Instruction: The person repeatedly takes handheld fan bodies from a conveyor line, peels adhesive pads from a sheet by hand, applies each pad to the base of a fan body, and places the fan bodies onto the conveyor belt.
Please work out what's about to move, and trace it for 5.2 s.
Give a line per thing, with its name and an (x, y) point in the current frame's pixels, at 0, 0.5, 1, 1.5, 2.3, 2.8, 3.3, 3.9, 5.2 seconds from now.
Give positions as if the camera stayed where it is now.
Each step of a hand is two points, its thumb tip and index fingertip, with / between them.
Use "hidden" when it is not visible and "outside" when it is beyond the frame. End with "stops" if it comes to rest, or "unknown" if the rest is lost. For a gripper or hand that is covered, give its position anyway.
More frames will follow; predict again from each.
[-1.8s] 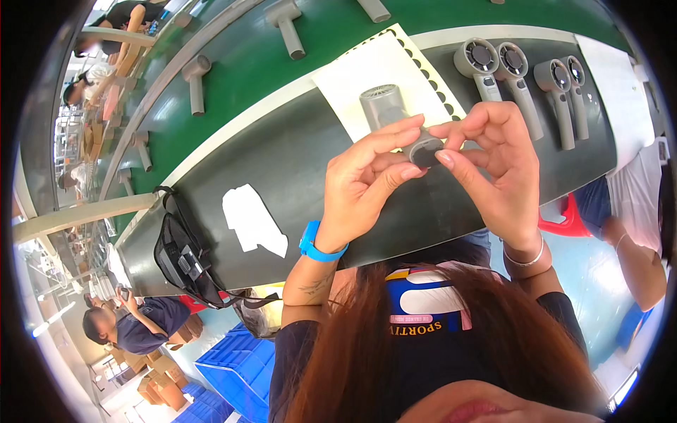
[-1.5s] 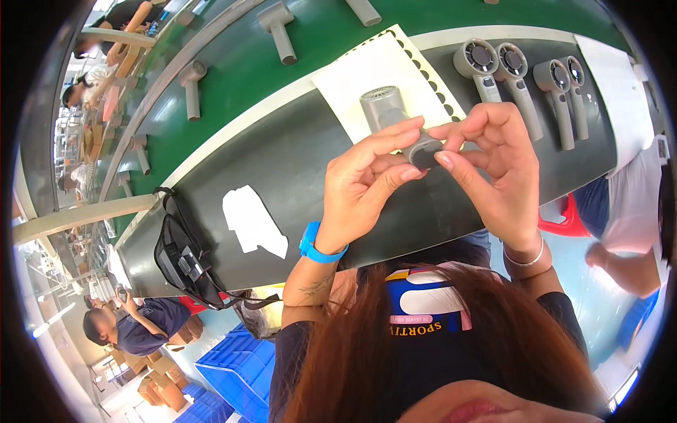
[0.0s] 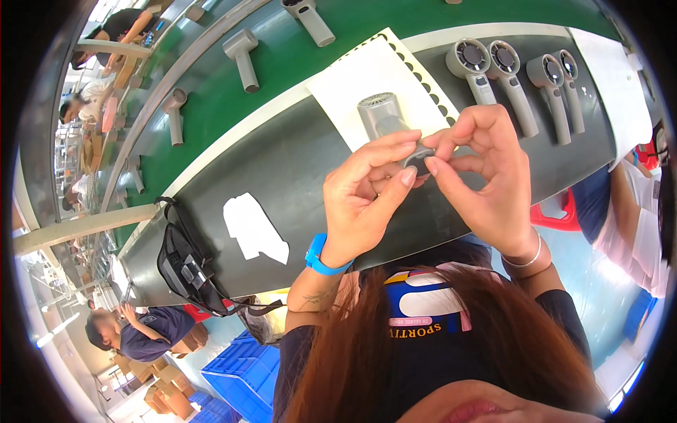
gray handheld fan body: (388, 122) (396, 122) (379, 128) (304, 20) (287, 40) stops
gray handheld fan body: (309, 19) (309, 19) (309, 19) (309, 19) (239, 45) (295, 132) (357, 160) (360, 144) (376, 128)
black oval adhesive pad: (420, 163) (425, 167) (404, 163) (343, 38) hidden hidden hidden hidden hidden
black oval adhesive pad: hidden hidden hidden (398, 161) (403, 175) (415, 157) (422, 175) (414, 170) (417, 170)
left hand: (410, 175)/(414, 145) (412, 173)/(416, 149) (391, 170)/(394, 140) (356, 39)/(348, 30) (250, 63)/(238, 69) (315, 146)/(296, 108) (392, 180)/(397, 140) (407, 189)/(410, 147) (406, 186)/(412, 150)
right hand: (436, 162)/(454, 128) (451, 163)/(462, 131) (440, 148)/(462, 103) (423, 149)/(422, 127) (414, 169)/(417, 161) (431, 155)/(436, 150) (440, 168)/(454, 134) (434, 166)/(449, 139) (441, 165)/(454, 138)

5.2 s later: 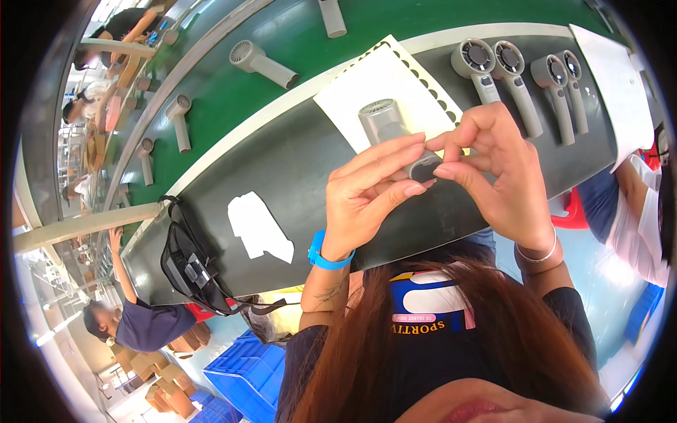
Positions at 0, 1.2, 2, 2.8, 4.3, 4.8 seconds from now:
gray handheld fan body: (387, 127) (383, 145) (361, 139) (352, 30) (260, 42) (260, 42)
gray handheld fan body: (331, 16) (331, 16) (331, 16) (331, 16) (344, 130) (362, 148)
black oval adhesive pad: (425, 169) (413, 179) (388, 163) (394, 58) hidden hidden
black oval adhesive pad: (383, 167) (383, 167) (383, 167) (383, 167) (394, 186) (400, 184)
left hand: (413, 185)/(420, 149) (405, 185)/(407, 155) (394, 183)/(380, 142) (327, 91)/(269, 44) (362, 132)/(346, 100) (390, 182)/(393, 144)
right hand: (448, 165)/(462, 138) (450, 160)/(439, 124) (409, 160)/(377, 137) (407, 50)/(369, 34) (412, 188)/(414, 181) (422, 181)/(434, 148)

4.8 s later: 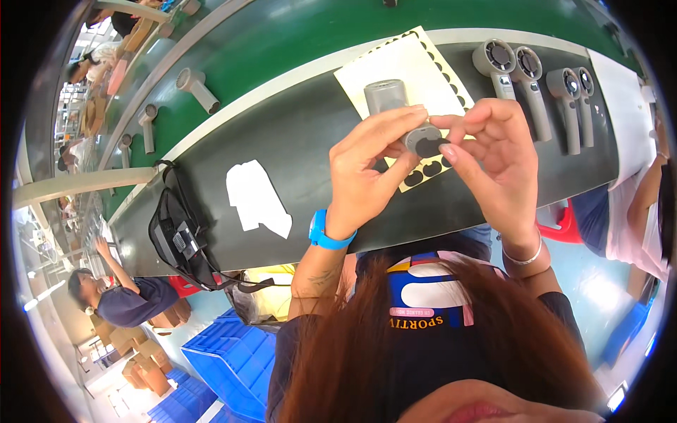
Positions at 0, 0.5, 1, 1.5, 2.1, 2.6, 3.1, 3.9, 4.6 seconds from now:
gray handheld fan body: (394, 107) (397, 96) (399, 92) (403, 84) (411, 84) (370, 81) (243, 8) (238, 15) (238, 15)
gray handheld fan body: (500, 74) (500, 74) (500, 74) (500, 74) (500, 74) (500, 74) (500, 74) (500, 74) (517, 69)
black oval adhesive pad: (429, 147) (435, 135) (436, 134) (437, 131) (442, 140) (413, 139) (271, 31) hidden hidden
yellow adhesive pad sheet: (407, 104) (407, 104) (407, 104) (407, 104) (407, 104) (407, 104) (423, 103) (416, 101) (421, 94)
left hand: (408, 153)/(420, 112) (428, 161)/(426, 112) (425, 156)/(426, 114) (427, 155)/(429, 116) (432, 154)/(436, 121) (411, 152)/(413, 121) (282, 29)/(268, 25) (407, 119)/(406, 85) (406, 117)/(405, 79)
right hand: (447, 151)/(464, 119) (451, 148)/(471, 117) (451, 148)/(471, 117) (451, 148)/(471, 118) (460, 142)/(475, 113) (451, 131)/(463, 102) (426, 156)/(429, 116) (409, 164)/(408, 155) (508, 116)/(538, 101)

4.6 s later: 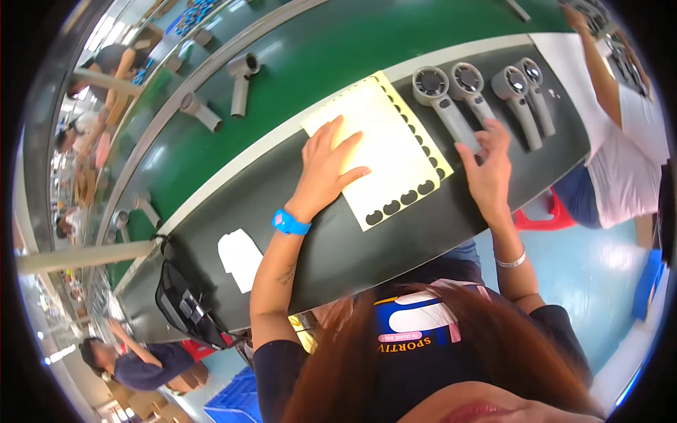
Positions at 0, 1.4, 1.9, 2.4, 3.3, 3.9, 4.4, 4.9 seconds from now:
gray handheld fan body: (446, 109) (374, 167) (381, 162) (388, 157) (397, 162) (355, 192) (285, 50) (279, 57)
black oval adhesive pad: hidden (420, 191) (421, 193) (420, 192) (423, 196) (381, 201) (315, 75) hidden
left hand: (367, 171)/(359, 136) (402, 201)/(399, 173) (410, 206)/(406, 174) (410, 203)/(407, 175) (412, 204)/(410, 184) (371, 204)/(371, 175) (327, 77)/(322, 68) (383, 130)/(386, 109)
right hand: (461, 145)/(487, 121) (436, 190)/(445, 151) (439, 190)/(451, 150) (440, 189)/(451, 149) (443, 191)/(453, 151) (402, 195)/(379, 156) (415, 168)/(408, 140) (439, 198)/(437, 188)

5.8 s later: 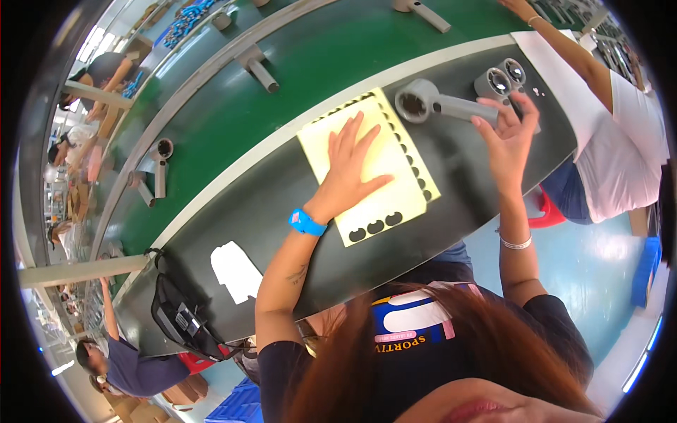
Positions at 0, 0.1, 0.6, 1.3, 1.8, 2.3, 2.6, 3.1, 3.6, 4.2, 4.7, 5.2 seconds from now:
gray handheld fan body: (444, 106) (426, 121) (359, 164) (356, 174) (359, 171) (359, 170) (360, 170) (360, 168) (364, 167) (354, 173) (259, 118) (263, 68)
black oval adhesive pad: hidden hidden hidden (397, 206) (401, 202) (401, 201) (401, 201) (401, 200) (403, 200) (395, 202) (290, 128) hidden
yellow adhesive pad sheet: (367, 166) (366, 169) (366, 169) (366, 169) (366, 169) (366, 169) (366, 169) (366, 169) (366, 169) (366, 169) (368, 172) (393, 144)
left hand: (392, 174)/(385, 137) (371, 158)/(363, 123) (371, 185)/(361, 158) (391, 218)/(385, 181) (394, 216)/(394, 181) (393, 213)/(396, 181) (392, 214)/(394, 183) (394, 214)/(397, 182) (400, 213)/(396, 182) (392, 213)/(389, 183) (305, 128)/(299, 111) (278, 85)/(272, 70)
right hand: (473, 121)/(506, 93) (459, 124)/(502, 86) (421, 173)/(425, 132) (420, 200)/(429, 168) (423, 200)/(430, 168) (423, 198)/(430, 166) (424, 198)/(431, 166) (422, 196)/(429, 166) (426, 198)/(432, 166) (424, 187)/(430, 157) (396, 214)/(385, 176) (448, 172)/(439, 160)

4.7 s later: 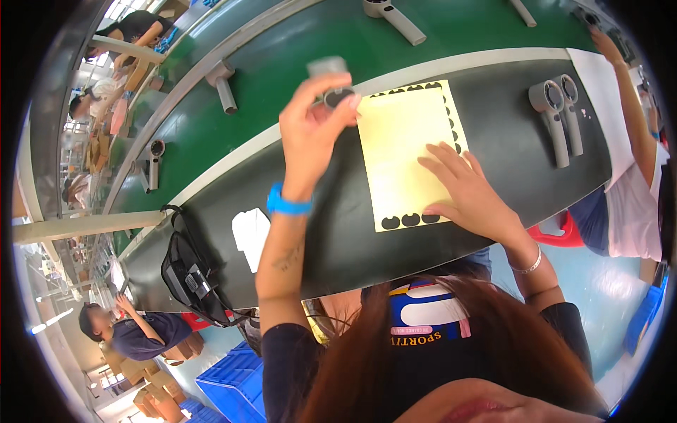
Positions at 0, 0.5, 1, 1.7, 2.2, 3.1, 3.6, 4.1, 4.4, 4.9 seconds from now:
gray handheld fan body: (332, 81) (316, 32) (285, 87) stops
gray handheld fan body: (394, 18) (394, 18) (394, 18) (394, 18) (299, 47) (475, 168) (468, 176) (476, 172) (479, 171) (481, 169)
black oval adhesive pad: (431, 217) (431, 217) (455, 179) (411, 90) (361, 22) (523, 205) (490, 214) (494, 214) stops
yellow adhesive pad sheet: (411, 155) (436, 129) (428, 120) (442, 135) stops
left hand: (354, 100)/(348, 82) (321, 53)/(315, 37) (442, 155)/(442, 124) (452, 177)/(456, 143) (334, 82)/(310, 73) (457, 183)/(461, 141) (462, 212)/(476, 184) (473, 224)/(484, 183) stops
right hand: (432, 201)/(426, 161) (487, 167)/(480, 154) (470, 182)/(472, 179) (393, 15)/outside (378, 49)/(378, 20) (524, 204)/(549, 179) (497, 211)/(518, 187) (505, 213)/(525, 186) stops

